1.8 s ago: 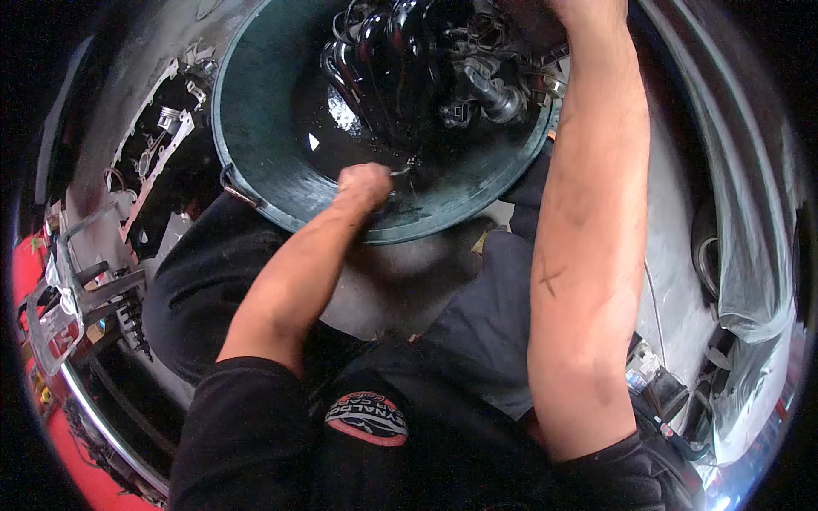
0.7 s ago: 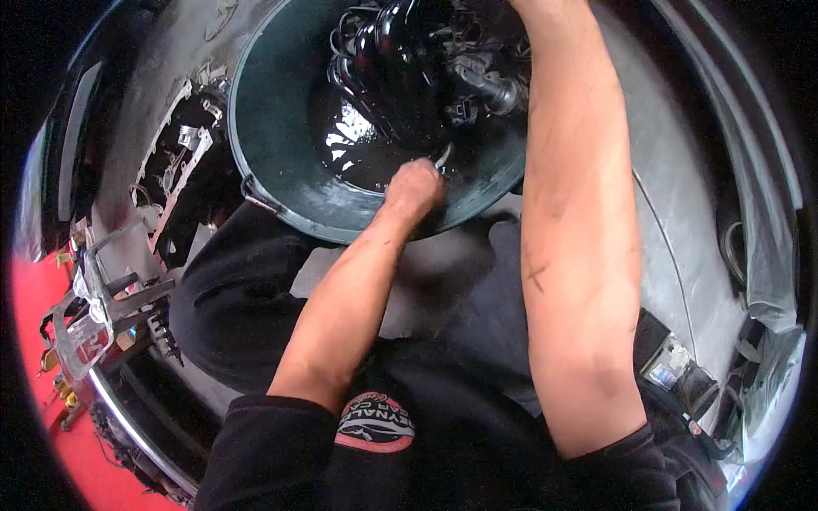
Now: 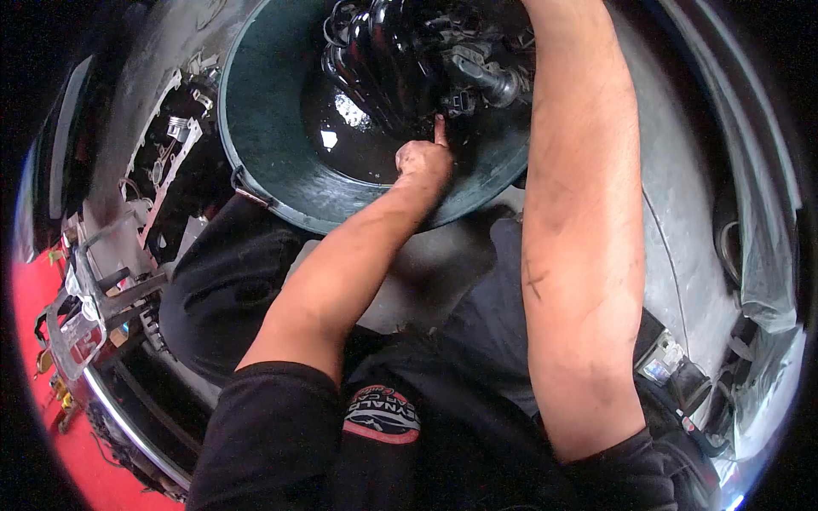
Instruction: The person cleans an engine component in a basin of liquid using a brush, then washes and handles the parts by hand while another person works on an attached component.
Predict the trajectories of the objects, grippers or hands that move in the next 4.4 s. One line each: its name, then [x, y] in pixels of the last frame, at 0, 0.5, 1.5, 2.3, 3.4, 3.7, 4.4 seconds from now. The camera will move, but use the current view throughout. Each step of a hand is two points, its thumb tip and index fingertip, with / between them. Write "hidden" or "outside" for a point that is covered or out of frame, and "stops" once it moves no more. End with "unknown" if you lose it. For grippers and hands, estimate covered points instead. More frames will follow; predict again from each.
blue and white toothbrush: [442, 146] [454, 145] [379, 148] [400, 121] [393, 146] [406, 149] [349, 97]
black intake manifold assembly: [424, 61] [425, 59] [429, 55] [432, 46] [435, 57] [422, 53] [413, 35]
left hand: [440, 155]/[434, 117] [444, 154]/[431, 162] [344, 155]/[341, 155] [370, 110]/[363, 115] [374, 153]/[362, 150] [410, 162]/[416, 163] [351, 113]/[360, 123]

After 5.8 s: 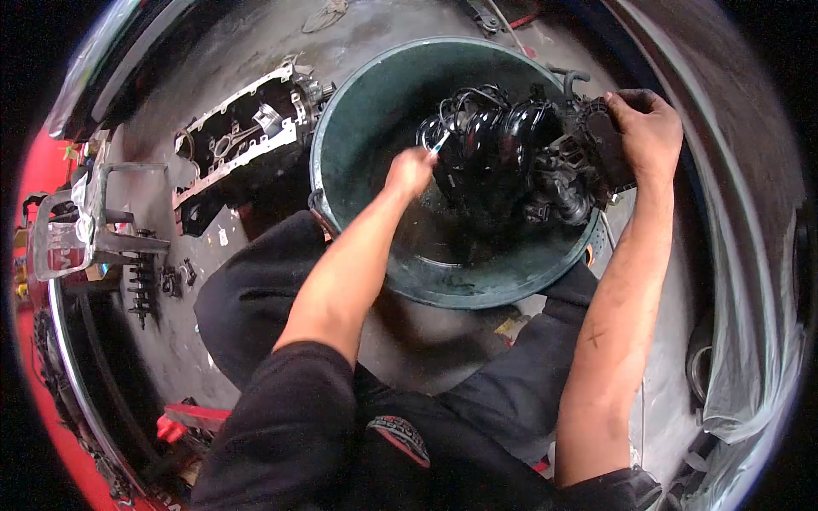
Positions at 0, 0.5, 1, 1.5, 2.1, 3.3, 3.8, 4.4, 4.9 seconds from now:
blue and white toothbrush: [437, 147] [435, 148] [432, 158] [399, 182] [432, 150] [440, 159] [448, 145] [446, 133] [450, 120]
left hand: [434, 153]/[430, 156] [432, 151]/[426, 160] [434, 161]/[428, 177] [395, 192]/[391, 195] [422, 163]/[418, 163] [434, 170]/[432, 171] [444, 157]/[440, 153] [442, 148]/[437, 142] [449, 138]/[443, 131]
right hand: [611, 96]/[622, 96] [595, 91]/[608, 93] [601, 92]/[612, 93] stops

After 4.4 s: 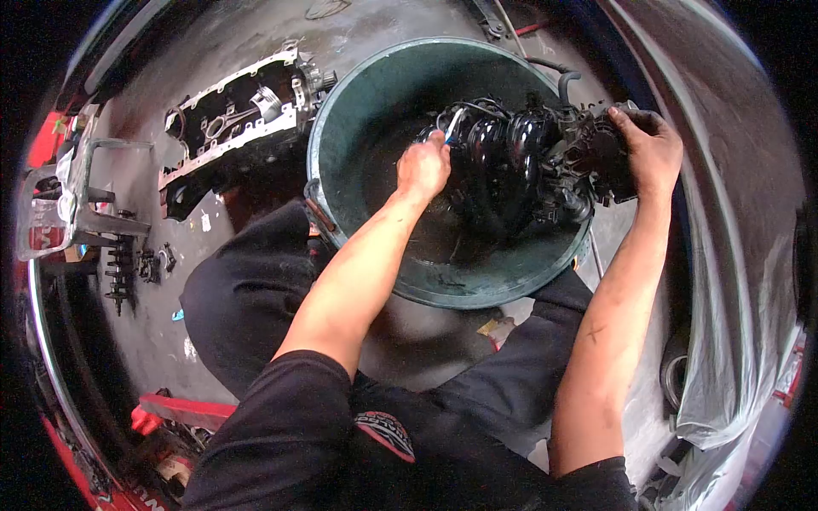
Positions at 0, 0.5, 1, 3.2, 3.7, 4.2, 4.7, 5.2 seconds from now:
blue and white toothbrush: [450, 133] [456, 121] [443, 145] hidden [470, 172] [457, 175] [465, 150] [476, 141]

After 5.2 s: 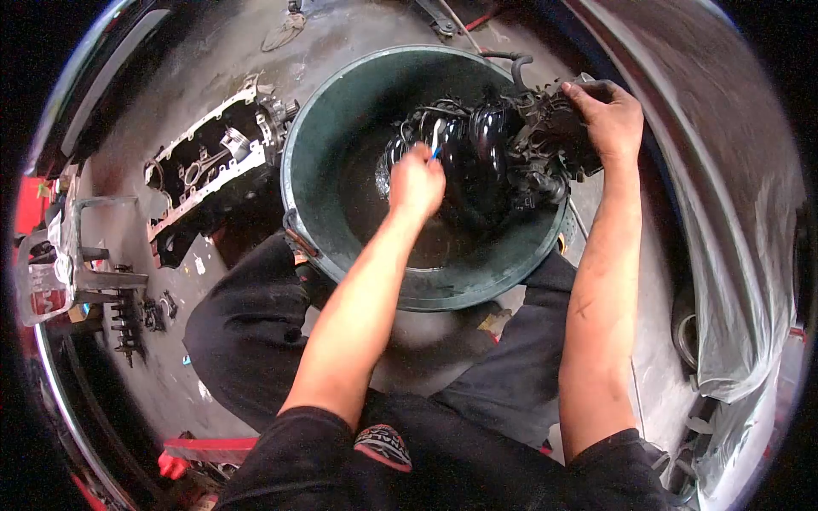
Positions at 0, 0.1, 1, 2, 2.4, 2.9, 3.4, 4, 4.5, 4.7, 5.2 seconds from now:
blue and white toothbrush: [436, 146] [435, 139] [408, 219] [446, 185] [458, 188] [435, 190] [426, 226] [438, 209] [440, 199] [427, 191] [421, 189]
black intake manifold assembly: [495, 149] [495, 152] [504, 149] [497, 158] [497, 157] [497, 162] [510, 164] [505, 165] [509, 157] [508, 160] [497, 159]
left hand: [433, 165]/[430, 163] [431, 159]/[428, 162] [402, 229]/[393, 230] [440, 212]/[433, 204] [454, 201]/[452, 200] [423, 214]/[416, 203] [422, 244]/[414, 243] [436, 224]/[437, 223] [443, 218]/[435, 215] [418, 210]/[413, 208] [413, 208]/[407, 211]

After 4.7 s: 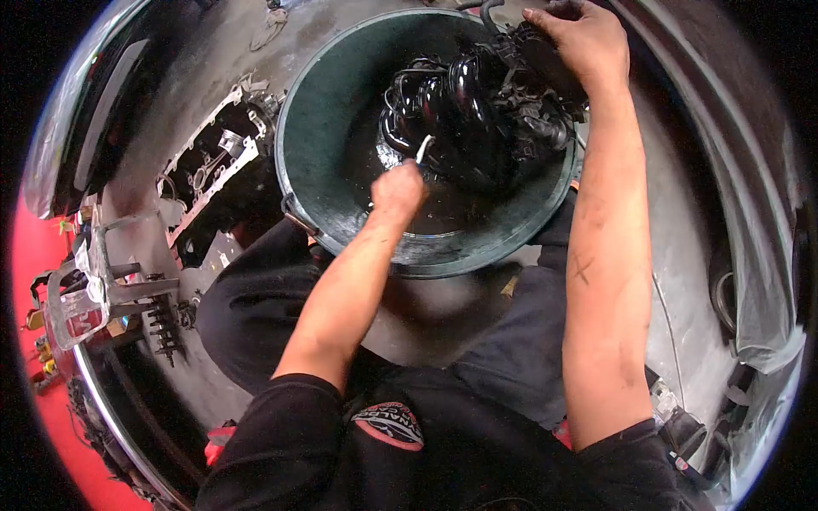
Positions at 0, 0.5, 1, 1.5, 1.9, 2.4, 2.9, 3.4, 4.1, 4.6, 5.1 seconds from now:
blue and white toothbrush: [421, 155] [414, 154] [421, 198] [419, 182] [435, 164] [455, 183] [421, 205] [468, 185] [448, 125] [443, 104] [411, 171]
left hand: [413, 175]/[410, 173] [408, 173]/[405, 178] [410, 203]/[404, 195] [427, 198]/[430, 201] [453, 177]/[455, 175] [461, 188]/[463, 192] [414, 215]/[407, 214] [456, 206]/[447, 200] [442, 149]/[436, 150] [441, 126]/[435, 136] [406, 190]/[399, 194]
right hand: [538, 14]/[560, 19] [532, 14]/[557, 14] [544, 11]/[563, 17] [549, 5]/[566, 16] [547, 6]/[565, 19] outside/[570, 15] [551, 4]/[571, 15] [550, 5]/[568, 14] [539, 4]/[564, 11] [538, 10]/[563, 9] [544, 10]/[567, 12]

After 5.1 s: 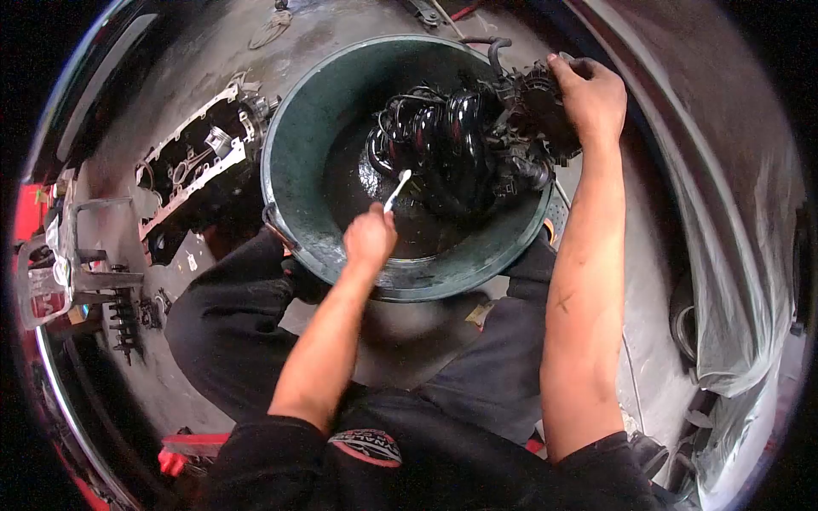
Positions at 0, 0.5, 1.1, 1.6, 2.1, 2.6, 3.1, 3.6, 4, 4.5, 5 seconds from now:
blue and white toothbrush: [394, 195] [352, 187] [386, 207] [422, 187] [411, 186] [368, 209] [441, 164] [387, 163] [328, 165] hidden hidden
left hand: [387, 214]/[380, 217] [362, 211]/[357, 213] [376, 224]/[370, 219] [423, 206]/[419, 212] [411, 202]/[406, 212] [377, 225]/[367, 216] [435, 172]/[432, 171] [421, 162]/[405, 182] [307, 181]/[305, 181] [336, 208]/[330, 210] [354, 237]/[358, 230]

